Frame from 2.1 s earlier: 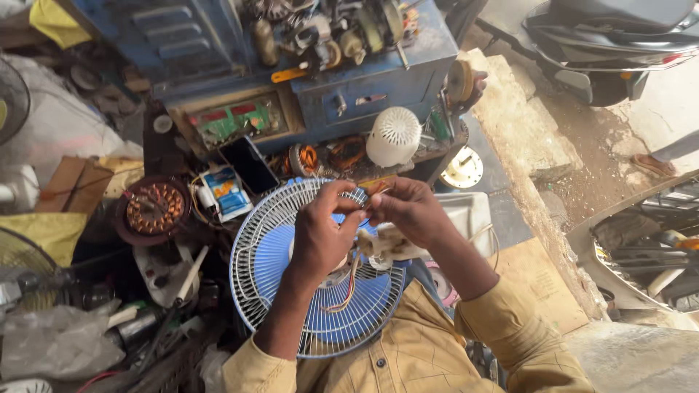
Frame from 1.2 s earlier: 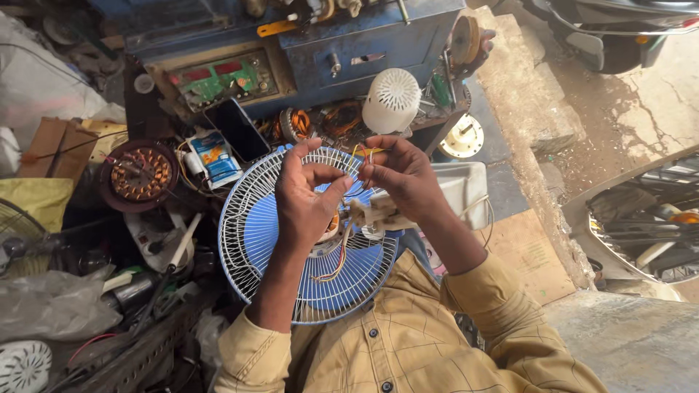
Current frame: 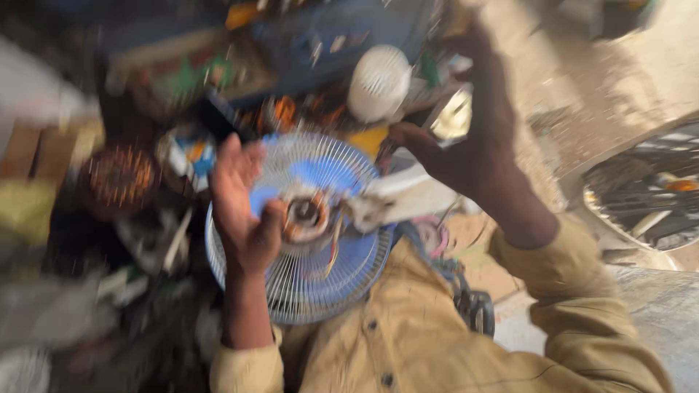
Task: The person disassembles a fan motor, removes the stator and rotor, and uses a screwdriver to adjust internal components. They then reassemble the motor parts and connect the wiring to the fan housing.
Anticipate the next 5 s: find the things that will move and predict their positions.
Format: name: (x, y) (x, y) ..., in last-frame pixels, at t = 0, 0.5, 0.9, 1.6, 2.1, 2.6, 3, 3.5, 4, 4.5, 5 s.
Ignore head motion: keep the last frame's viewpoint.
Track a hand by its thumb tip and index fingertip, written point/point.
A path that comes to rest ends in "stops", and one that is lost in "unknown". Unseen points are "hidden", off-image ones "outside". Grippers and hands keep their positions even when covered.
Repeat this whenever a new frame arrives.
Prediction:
blue caged fan with white stand: (306, 222) (294, 209) (302, 215) (316, 209) (313, 219) (313, 211) (316, 212) (310, 214) stops
left hand: (276, 211)/(233, 142) (260, 233)/(261, 167) (261, 236)/(263, 178) (291, 207)/(278, 174) (269, 219)/(274, 183) (267, 218)/(268, 176) (299, 224)/(287, 178) (294, 227)/(282, 178) (283, 233)/(277, 176) (281, 231)/(270, 175) (278, 231)/(262, 173)
right hand: (390, 141)/(460, 45) (328, 262)/(307, 202) (340, 253)/(324, 203) (345, 254)/(334, 197) (388, 192)/(379, 161) (470, 199)/(518, 41) (465, 178)/(507, 128) (459, 183)/(494, 141) (458, 185)/(499, 142) (461, 187)/(498, 146) (461, 189)/(496, 148)

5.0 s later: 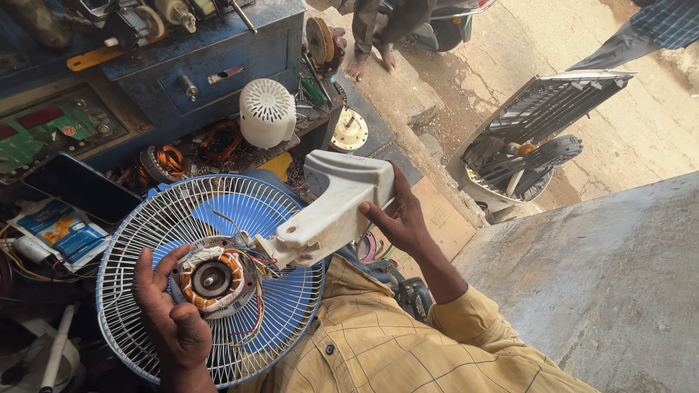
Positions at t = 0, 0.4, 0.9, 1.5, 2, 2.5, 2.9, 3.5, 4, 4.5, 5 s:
blue caged fan with white stand: (214, 279) (213, 279) (212, 279) (211, 280) (210, 280) (205, 281) (198, 282) (217, 280) stops
left hand: (180, 313)/(144, 252) (180, 312)/(143, 250) (177, 309)/(143, 249) (177, 310)/(142, 249) (175, 310)/(142, 246) (167, 312)/(130, 254) (175, 312)/(136, 254) (195, 306)/(155, 252) stops
right hand: (362, 207)/(382, 162) (362, 208)/(381, 163) (360, 208)/(381, 165) (360, 208)/(381, 164) (361, 209)/(382, 164) (356, 208)/(376, 164) (319, 226)/(353, 168) (263, 281)/(252, 262) (293, 225)/(288, 218) (304, 215)/(300, 213) (308, 213)/(304, 210)

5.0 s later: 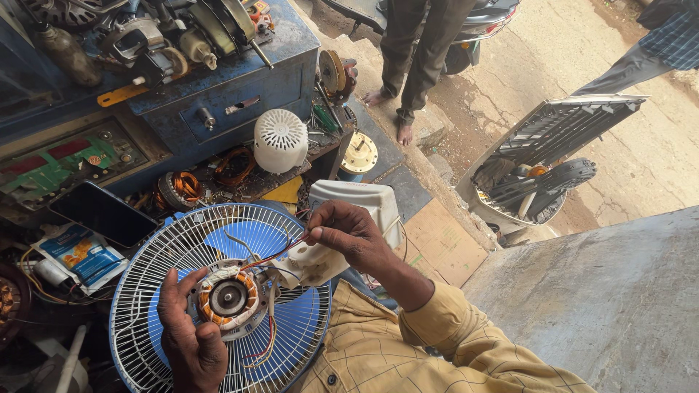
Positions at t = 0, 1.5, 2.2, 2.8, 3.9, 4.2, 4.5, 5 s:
left hand: (204, 324)/(169, 273) (206, 328)/(171, 276) (206, 327)/(170, 278) (206, 332)/(169, 282) (201, 341)/(168, 277) (198, 338)/(165, 276) (198, 342)/(165, 278) (201, 337)/(165, 273)
right hand: (318, 235)/(314, 232) (316, 234)/(312, 235) (298, 278)/(286, 251) (301, 254)/(294, 255) (286, 247)/(283, 244) (304, 226)/(302, 219) (310, 274)/(291, 219) (288, 253)/(287, 247)

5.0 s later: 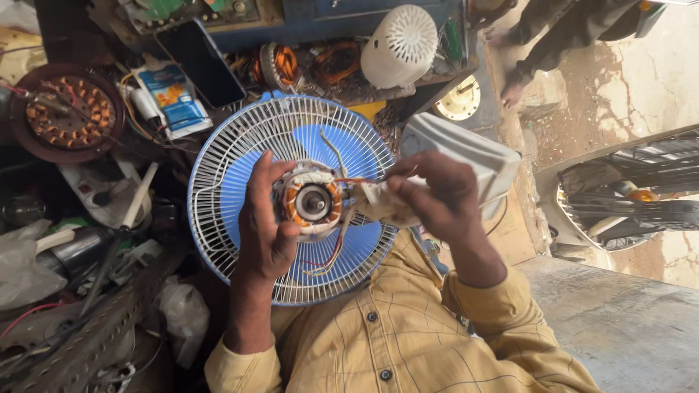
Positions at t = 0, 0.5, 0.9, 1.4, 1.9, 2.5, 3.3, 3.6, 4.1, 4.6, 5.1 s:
blue caged fan with white stand: (312, 203) (305, 208) (306, 200) (304, 201) (300, 202) (308, 196) (305, 202) (305, 200) (286, 197) (302, 194) (302, 198)
left hand: (291, 231)/(266, 149) (286, 243)/(262, 163) (280, 224)/(254, 152) (278, 236)/(253, 154) (272, 239)/(250, 150) (282, 233)/(252, 147) (278, 238)/(248, 153) (281, 233)/(251, 150) (241, 228)/(230, 148) (276, 220)/(253, 150) (276, 212)/(249, 147)
right hand: (392, 183)/(393, 176) (475, 148)/(472, 142) (601, 383)/(517, 272) (320, 276)/(323, 205) (325, 255)/(320, 205) (396, 321)/(409, 258) (324, 270)/(305, 251) (400, 326)/(359, 289) (362, 81)/(302, 73) (347, 273)/(332, 232) (368, 236)/(369, 162)

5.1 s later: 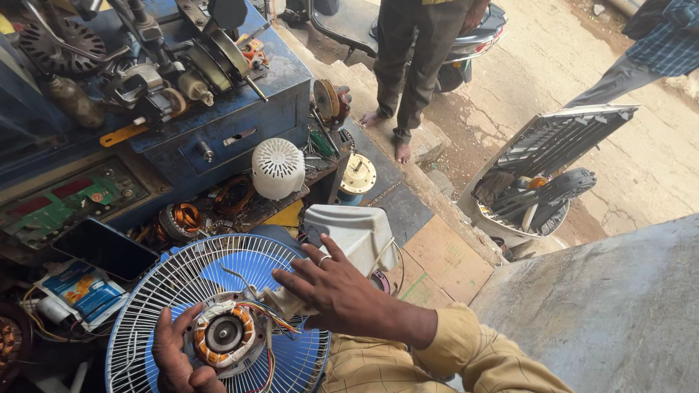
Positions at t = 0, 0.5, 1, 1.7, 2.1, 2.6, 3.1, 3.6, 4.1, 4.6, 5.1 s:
blue caged fan with white stand: (225, 333) (231, 332) (215, 346) (215, 343) (211, 338) (206, 333) (197, 339) (212, 330) (212, 330) (212, 330) (235, 321)
motor end cover with gearbox and cream gear: (145, 95) (145, 95) (145, 95) (145, 95) (145, 95) (177, 162) (215, 241) (260, 334) (236, 348) (125, 374) (170, 335)
left hand: (197, 362)/(161, 310) (260, 367)/(176, 313) (246, 366)/(158, 318) (250, 364)/(162, 315) (249, 361)/(157, 312) (248, 356)/(152, 311) (243, 358)/(144, 314) (213, 337)/(193, 328) (265, 358)/(191, 344) (159, 375)/outside (177, 355)/(72, 345)
right hand: (304, 334)/(272, 272) (306, 310)/(303, 281) (294, 327)/(287, 289) (277, 129)/(261, 93) (251, 97)/(249, 58) unknown

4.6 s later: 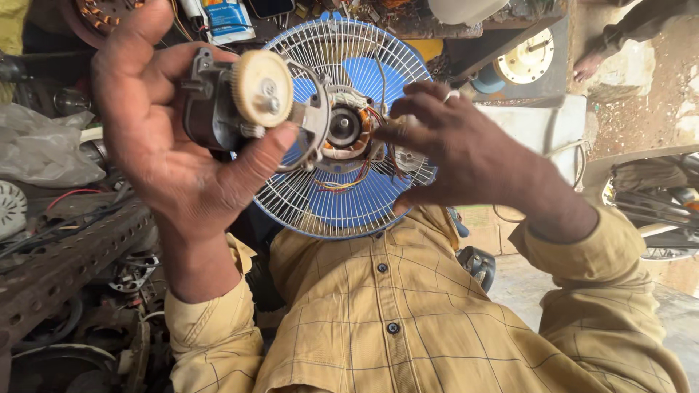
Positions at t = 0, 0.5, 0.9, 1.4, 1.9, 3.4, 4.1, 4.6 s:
blue caged fan with white stand: (344, 129) (362, 136) (347, 150) (347, 151) (363, 155) (349, 160) (389, 179) (370, 169)
motor end cover with gearbox and cream gear: (251, 106) (299, 100) (321, 69) (354, 73) (369, 73) (378, 92) (384, 131) (377, 134)
left hand: (287, 133)/(158, 28) (306, 127)/(221, 29) (343, 91)/outside (380, 100)/outside (390, 106)/outside (395, 127)/outside (390, 159)/(359, 23) (388, 158)/(351, 23)
right hand: (400, 203)/(367, 131) (407, 137)/(397, 125) (385, 99)/(371, 78) (394, 96)/(386, 78) (422, 96)/(426, 48) (411, 94)/(389, 88) (442, 102)/(430, 87) (370, 229)/(352, 202)

